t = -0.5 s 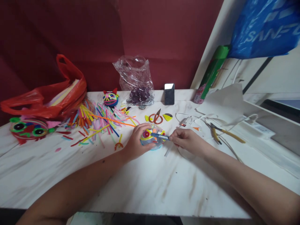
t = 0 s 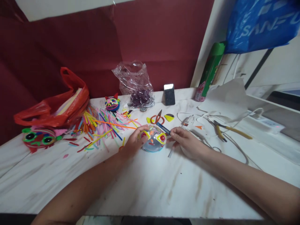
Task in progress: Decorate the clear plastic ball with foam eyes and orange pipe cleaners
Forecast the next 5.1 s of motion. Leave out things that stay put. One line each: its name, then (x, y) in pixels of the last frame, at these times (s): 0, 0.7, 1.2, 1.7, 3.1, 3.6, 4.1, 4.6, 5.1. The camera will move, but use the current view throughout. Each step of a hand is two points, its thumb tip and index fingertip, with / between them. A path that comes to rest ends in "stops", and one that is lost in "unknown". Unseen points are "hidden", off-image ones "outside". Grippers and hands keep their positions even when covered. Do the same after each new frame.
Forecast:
clear plastic ball with foam eyes and blue pipe cleaners: (153, 139) (149, 136) (144, 130) (144, 131) (152, 132) (147, 138) (149, 142) (149, 141) (150, 139)
blue and black utility knife: (164, 129) (179, 119) (200, 103) (158, 132) stops
left hand: (149, 138)/(148, 130) (146, 138)/(142, 124) (139, 130)/(138, 122) (146, 138)/(137, 122) (142, 132)/(140, 127) (148, 147)/(145, 124) (150, 150)/(151, 129) (149, 146)/(149, 127) (152, 145)/(149, 126)
right hand: (169, 133)/(171, 136) (176, 122)/(179, 128) (196, 109)/(196, 113) (168, 132)/(167, 122) (158, 134)/(157, 130) (156, 142)/(152, 128) (155, 151)/(151, 129) (155, 151)/(151, 130) (150, 149)/(153, 125)

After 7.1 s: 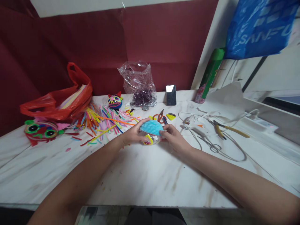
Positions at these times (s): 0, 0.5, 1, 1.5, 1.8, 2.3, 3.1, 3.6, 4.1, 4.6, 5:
white hot glue gun: (190, 122) (190, 122) (190, 122) (190, 122) (190, 122) (190, 122) (194, 122) (181, 138) (179, 143) (177, 147) (178, 146)
left hand: (149, 141)/(150, 119) (153, 148)/(151, 120) (153, 143)/(152, 121) (154, 144)/(153, 121) (155, 142)/(153, 122) (154, 138)/(153, 122) (150, 136)/(149, 120) (151, 138)/(152, 122) (152, 140)/(153, 122) stops
right hand: (158, 131)/(164, 130) (161, 128)/(165, 131) (162, 130)/(162, 125) (157, 140)/(156, 136) (158, 139)/(156, 136) (189, 107)/(187, 103) (195, 127)/(196, 126) (183, 144)/(180, 144) unknown

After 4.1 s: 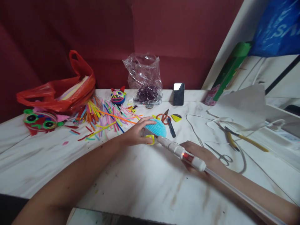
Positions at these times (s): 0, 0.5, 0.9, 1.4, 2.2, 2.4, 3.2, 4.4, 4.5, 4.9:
white hot glue gun: (184, 151) (181, 155) (182, 154) (183, 155) (184, 155) (184, 155) (184, 155) (202, 138) (214, 122) (207, 124)

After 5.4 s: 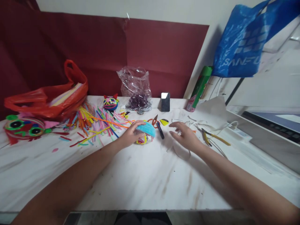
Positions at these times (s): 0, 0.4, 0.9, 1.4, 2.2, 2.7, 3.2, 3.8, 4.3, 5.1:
clear plastic ball with foam eyes and blue pipe cleaners: (145, 133) (145, 134) (146, 134) (147, 135) (142, 131) (140, 130) (142, 131) stops
left hand: (145, 135)/(146, 125) (145, 136)/(146, 126) (146, 137)/(148, 126) (145, 137)/(148, 126) (140, 129)/(138, 121) (138, 126)/(134, 120) (139, 128)/(135, 123) stops
right hand: (172, 131)/(169, 127) (149, 135)/(147, 127) (150, 136)/(148, 127) (151, 137)/(149, 128) (150, 135)/(149, 126) (148, 136)/(146, 126) (149, 138)/(148, 126) stops

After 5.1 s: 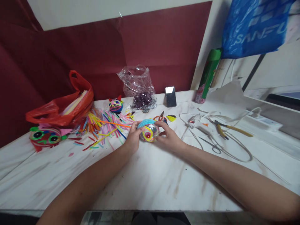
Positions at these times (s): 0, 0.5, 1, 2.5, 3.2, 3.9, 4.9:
right hand: (156, 137)/(154, 125) (156, 137)/(154, 125) (154, 138)/(153, 124) (158, 125)/(156, 120) (158, 126)/(157, 123) (156, 127)/(155, 122) (155, 133)/(156, 125)

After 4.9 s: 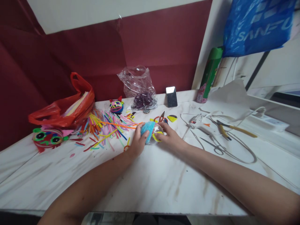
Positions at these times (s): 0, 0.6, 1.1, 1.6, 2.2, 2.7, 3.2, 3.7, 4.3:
clear plastic ball with foam eyes and blue pipe cleaners: (151, 133) (152, 132) (151, 132) (151, 132) (148, 131) (149, 130) (145, 127) (145, 127) (151, 130)
left hand: (149, 132)/(146, 125) (145, 128)/(143, 127) (143, 125)/(143, 130) (144, 124)/(143, 126) (147, 128)/(144, 123) (140, 123)/(147, 122) (135, 120)/(142, 119) (135, 121)/(141, 119) (141, 124)/(147, 123)
right hand: (155, 134)/(156, 125) (155, 134)/(156, 125) (155, 133)/(156, 125) (155, 133)/(156, 125) (158, 125)/(154, 121) (155, 135)/(155, 120) (159, 125)/(158, 120) (153, 133)/(154, 122) (154, 134)/(158, 122)

